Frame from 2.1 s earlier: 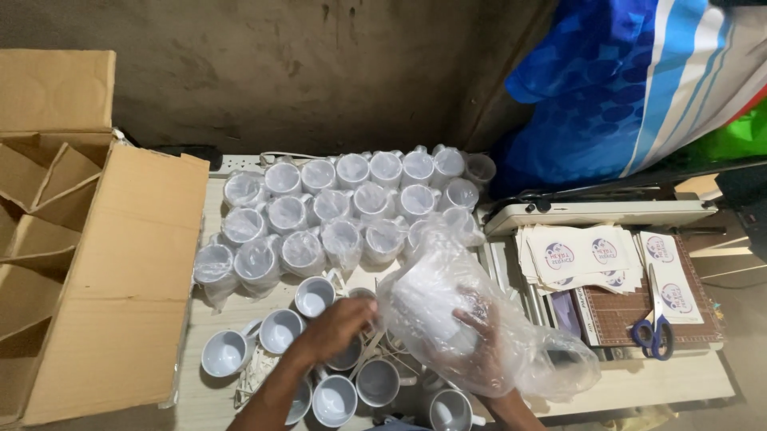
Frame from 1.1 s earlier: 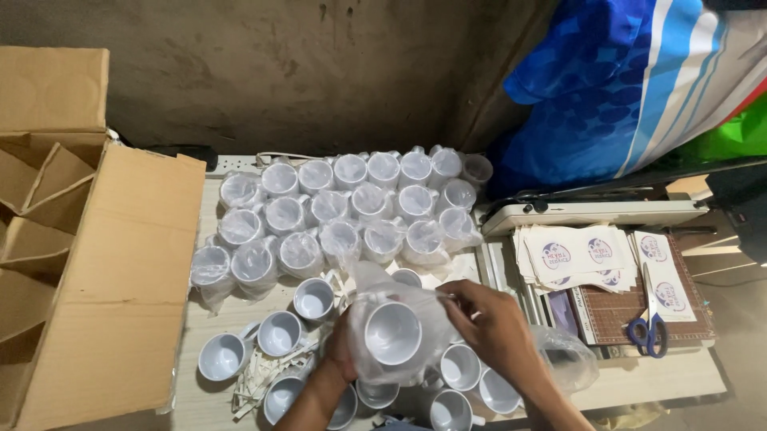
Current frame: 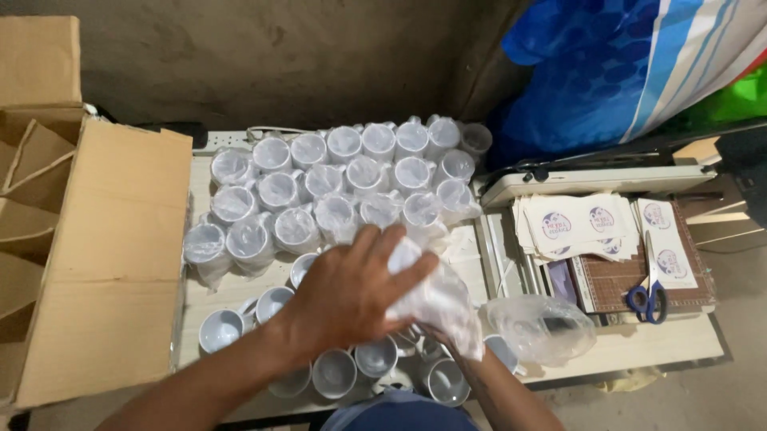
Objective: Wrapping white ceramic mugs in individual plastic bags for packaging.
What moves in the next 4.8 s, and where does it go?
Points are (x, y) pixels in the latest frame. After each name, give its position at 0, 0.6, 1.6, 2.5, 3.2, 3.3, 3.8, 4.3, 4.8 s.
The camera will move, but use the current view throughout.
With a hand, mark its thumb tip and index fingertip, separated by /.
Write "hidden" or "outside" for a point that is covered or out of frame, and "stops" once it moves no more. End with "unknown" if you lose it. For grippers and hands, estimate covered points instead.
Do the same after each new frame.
white ceramic mug: (410, 273) (397, 237) (361, 248) (390, 280) (377, 284) (375, 287) (380, 292) (410, 283) (408, 263)
clear plastic bag: (434, 293) (421, 253) (385, 245) (417, 296) (389, 284) (386, 293) (380, 289) (409, 271) (407, 257)
left hand: (416, 303)/(426, 237) (410, 261)/(405, 197) (359, 240)/(354, 218) (362, 273)/(392, 271) (364, 261)/(402, 264) (364, 260)/(403, 263) (361, 261)/(404, 263) (385, 253)/(422, 256) (375, 253)/(401, 257)
right hand: (426, 275)/(420, 265) (451, 260)/(421, 244) (460, 264)/(459, 278) (400, 313)/(392, 300) (424, 306)/(431, 274) (428, 295)/(473, 217) (427, 336)/(436, 239) (429, 243)/(430, 241) (392, 284)/(422, 217)

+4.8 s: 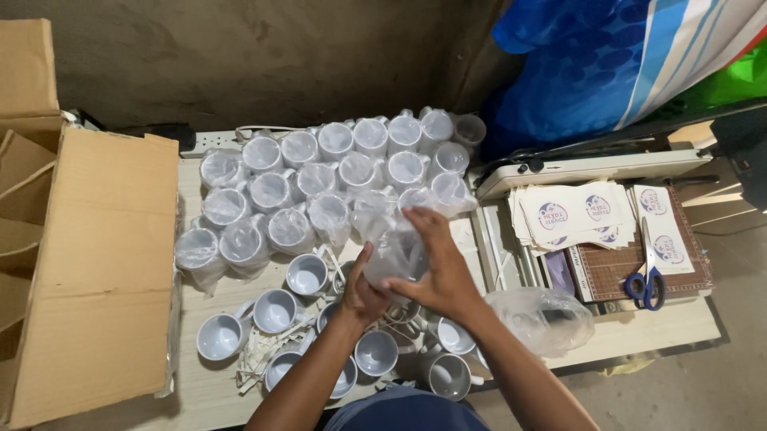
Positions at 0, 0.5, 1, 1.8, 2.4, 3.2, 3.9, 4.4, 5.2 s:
white ceramic mug: (397, 260) (389, 278) (408, 278) (464, 233) stops
clear plastic bag: (395, 254) (386, 273) (407, 273) (463, 232) (470, 233) stops
white ceramic mug: (396, 246) (396, 246) (396, 246) (396, 246) (396, 246) (409, 256) (426, 232) (414, 271) (405, 240)
left hand: (365, 249)/(392, 251) (354, 257)/(385, 257) (375, 250)/(405, 254) (376, 274)/(387, 271) (383, 310)/(381, 287) (359, 280)/(360, 267) (377, 280)/(372, 251) (409, 298)/(398, 237) (398, 290)/(396, 266)
right hand: (383, 281)/(409, 211) (415, 283)/(407, 274) (404, 311)/(411, 256) (446, 245)/(460, 214) (415, 276)/(419, 261) (441, 289)/(439, 284) (453, 257)/(464, 252) (447, 266)/(446, 266) (426, 240)/(432, 248)

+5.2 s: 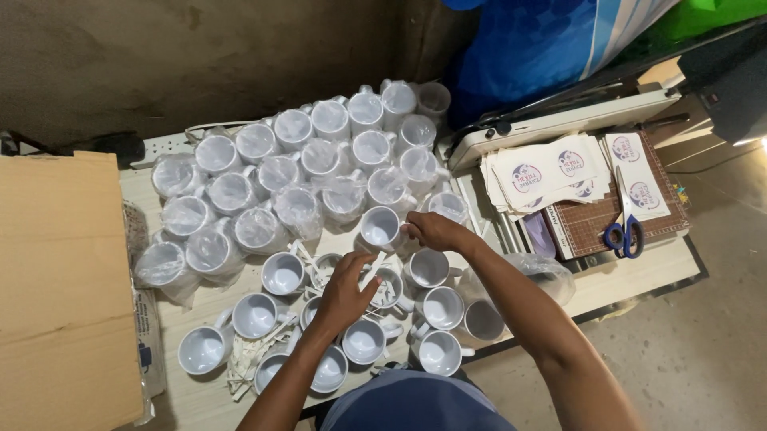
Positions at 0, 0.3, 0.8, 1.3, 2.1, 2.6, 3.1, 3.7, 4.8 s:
white ceramic mug: (380, 229) (381, 233) (399, 230) stops
clear plastic bag: (535, 281) (535, 281) (535, 281) (513, 272) (535, 265) (519, 268) (443, 278) (404, 280) (380, 300)
left hand: (380, 281)/(375, 256) (379, 282)/(374, 260) (383, 287)/(379, 266) (445, 303)/(446, 281) (469, 279)/(466, 261) (491, 249)/(475, 231) (377, 246)/(383, 244) (407, 280)/(401, 224) (352, 329)/(329, 320)
right hand: (403, 225)/(411, 231) (404, 232)/(412, 233) (413, 241)/(415, 229) (510, 281)/(506, 278) (563, 263)/(562, 259) (523, 259)/(527, 253) (485, 237)/(474, 223) (398, 276)/(405, 262) (421, 301)/(430, 301)

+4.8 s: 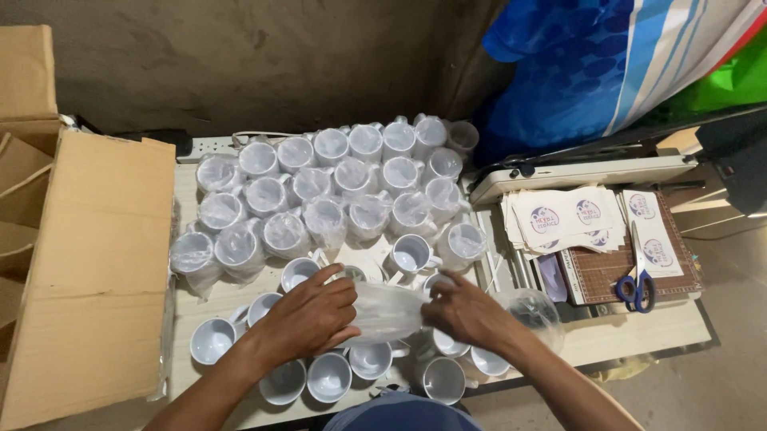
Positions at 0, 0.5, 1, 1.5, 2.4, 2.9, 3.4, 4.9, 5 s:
white ceramic mug: (410, 255) (410, 255) (410, 255) (409, 250) (402, 301) (411, 229) (405, 254) (382, 293) (374, 295)
clear plastic bag: (386, 311) (359, 281) (376, 260) (370, 270) (345, 267) (402, 250) (422, 270) (387, 303) (372, 295)
left hand: (356, 336)/(335, 325) (336, 268)/(319, 245) (328, 296)/(333, 250) (332, 293)/(334, 241) (374, 306)/(399, 259) (408, 337)/(428, 318) (367, 244)/(374, 217) (357, 268)/(398, 277) (350, 270)/(387, 273)
right hand: (423, 322)/(432, 323) (400, 348)/(408, 336) (430, 252)/(428, 230) (424, 258)/(400, 237) (395, 327)/(393, 271) (428, 274)/(419, 228) (408, 283)/(434, 229) (372, 306)/(391, 290) (365, 332)/(379, 299)

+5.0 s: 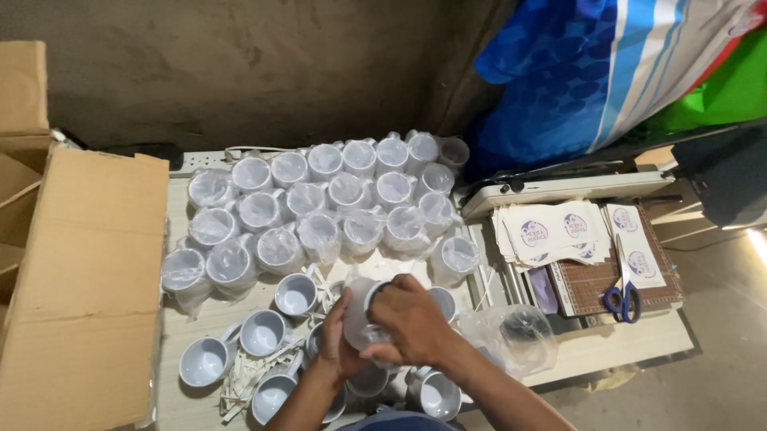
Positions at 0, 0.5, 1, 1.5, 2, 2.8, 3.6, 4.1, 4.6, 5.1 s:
white ceramic mug: (372, 316) (366, 300) (400, 258) (414, 259) stops
clear plastic bag: (369, 316) (366, 300) (395, 261) (411, 260) stops
white ceramic mug: hidden hidden (342, 295) (342, 295) (342, 295) (347, 298) (328, 356) (334, 315) (325, 328) (302, 326)
left hand: (347, 290)/(383, 292) (338, 287)/(353, 270) (352, 301)/(357, 290) (343, 309)/(348, 300) (315, 308)/(319, 300) (312, 296)/(319, 284) (349, 381)/(340, 305) (298, 296)/(322, 285) (292, 301)/(331, 293) (274, 324)/(311, 316)
right hand: (363, 354)/(377, 321) (366, 325)/(388, 264) (401, 282)/(395, 240) (404, 281)/(410, 241) (365, 283)/(368, 275) (376, 296)/(364, 277) (392, 321)/(384, 300) (387, 286)/(365, 272) (384, 300)/(379, 294) (391, 312)/(392, 295)

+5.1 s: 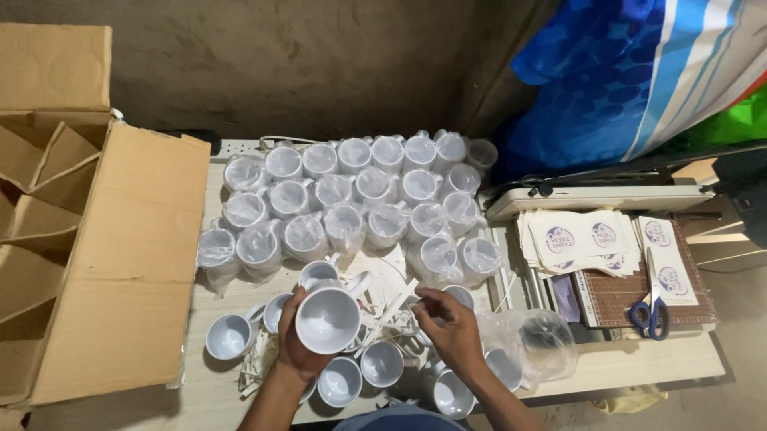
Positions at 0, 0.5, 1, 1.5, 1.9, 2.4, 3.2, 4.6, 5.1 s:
white ceramic mug: (328, 317) (339, 333) (352, 326) (419, 288) (458, 301) (471, 319) (565, 331) (498, 324) (431, 308)
clear plastic bag: (531, 345) (531, 345) (531, 345) (531, 345) (531, 345) (531, 345) (573, 347) (421, 320) (425, 354)
left hand: (302, 313)/(337, 308) (304, 306)/(339, 300) (318, 291)/(356, 297) (333, 310)/(317, 283) (358, 334)/(345, 299) (432, 356)/(431, 325) (531, 362)/(520, 327) (369, 318)/(377, 268) (387, 336)/(399, 274)
right hand: (416, 311)/(417, 294) (453, 189)/(457, 189) (384, 321)/(375, 302) (452, 308)/(450, 303) (480, 322)/(481, 326) (492, 345)/(490, 347) (575, 308)/(584, 303) (486, 347)/(526, 299) (430, 347)/(467, 288)

